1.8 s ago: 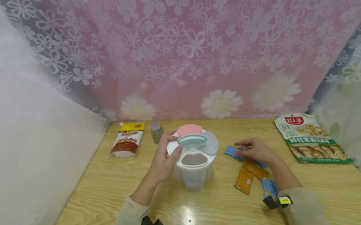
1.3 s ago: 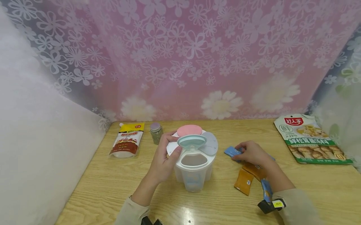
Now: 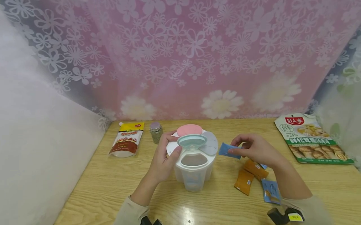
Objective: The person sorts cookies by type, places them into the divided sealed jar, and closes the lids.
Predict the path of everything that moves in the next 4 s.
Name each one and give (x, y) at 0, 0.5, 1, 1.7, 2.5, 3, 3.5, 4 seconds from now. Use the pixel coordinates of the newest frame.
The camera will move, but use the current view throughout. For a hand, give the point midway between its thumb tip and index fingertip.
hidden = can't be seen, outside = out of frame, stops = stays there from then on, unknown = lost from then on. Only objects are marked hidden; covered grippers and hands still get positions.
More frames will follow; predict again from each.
blue cookie packet: (230, 151) (239, 148) (224, 148) (197, 157) hidden hidden hidden hidden
right hand: (234, 149) (243, 147) (229, 145) (204, 154) (225, 153) (240, 147) (249, 147) (254, 149)

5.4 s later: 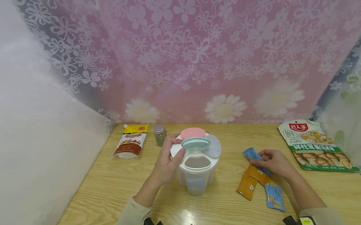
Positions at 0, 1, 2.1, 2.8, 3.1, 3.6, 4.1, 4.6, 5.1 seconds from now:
blue cookie packet: (253, 156) (255, 148) (244, 146) (205, 157) hidden hidden hidden hidden hidden
right hand: (257, 159) (261, 151) (256, 151) (215, 158) (214, 158) (227, 154) (244, 152) (261, 154) (269, 156)

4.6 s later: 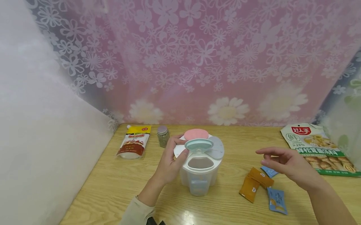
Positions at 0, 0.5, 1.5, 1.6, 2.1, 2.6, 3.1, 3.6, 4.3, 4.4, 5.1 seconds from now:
blue cookie packet: (270, 171) (270, 171) (270, 171) (270, 171) (271, 167) (270, 166) (269, 166) (270, 154) (271, 149) (270, 148) (270, 144)
right hand: (264, 156) (272, 158) (276, 164) (276, 164) (273, 166) (274, 168) (272, 167) (275, 154) (276, 146) (276, 147) (281, 147)

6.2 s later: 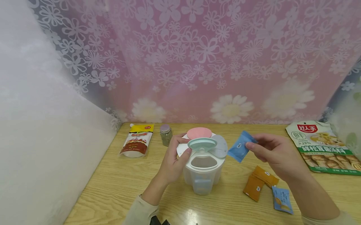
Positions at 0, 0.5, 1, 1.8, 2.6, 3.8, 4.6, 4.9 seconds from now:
blue cookie packet: (242, 146) (223, 148) (206, 156) hidden hidden hidden hidden hidden
right hand: (251, 144) (235, 146) (219, 155) (227, 157) (253, 159) (280, 182) (280, 194) (280, 196)

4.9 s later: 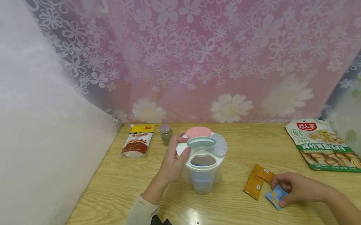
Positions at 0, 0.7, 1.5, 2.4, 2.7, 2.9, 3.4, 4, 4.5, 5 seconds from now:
blue cookie packet: (277, 197) (273, 187) (269, 178) (249, 155) (238, 152) (229, 149) (212, 151) (199, 164) stops

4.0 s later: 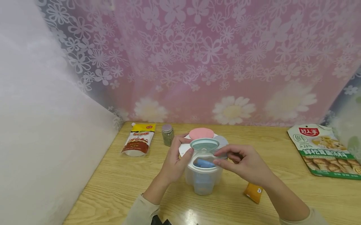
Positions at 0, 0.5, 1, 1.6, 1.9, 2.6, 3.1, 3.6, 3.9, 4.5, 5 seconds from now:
right hand: (220, 160) (231, 159) (242, 162) (233, 147) (224, 142) (221, 149) (222, 150) (230, 154) (230, 148) (224, 150) (229, 151)

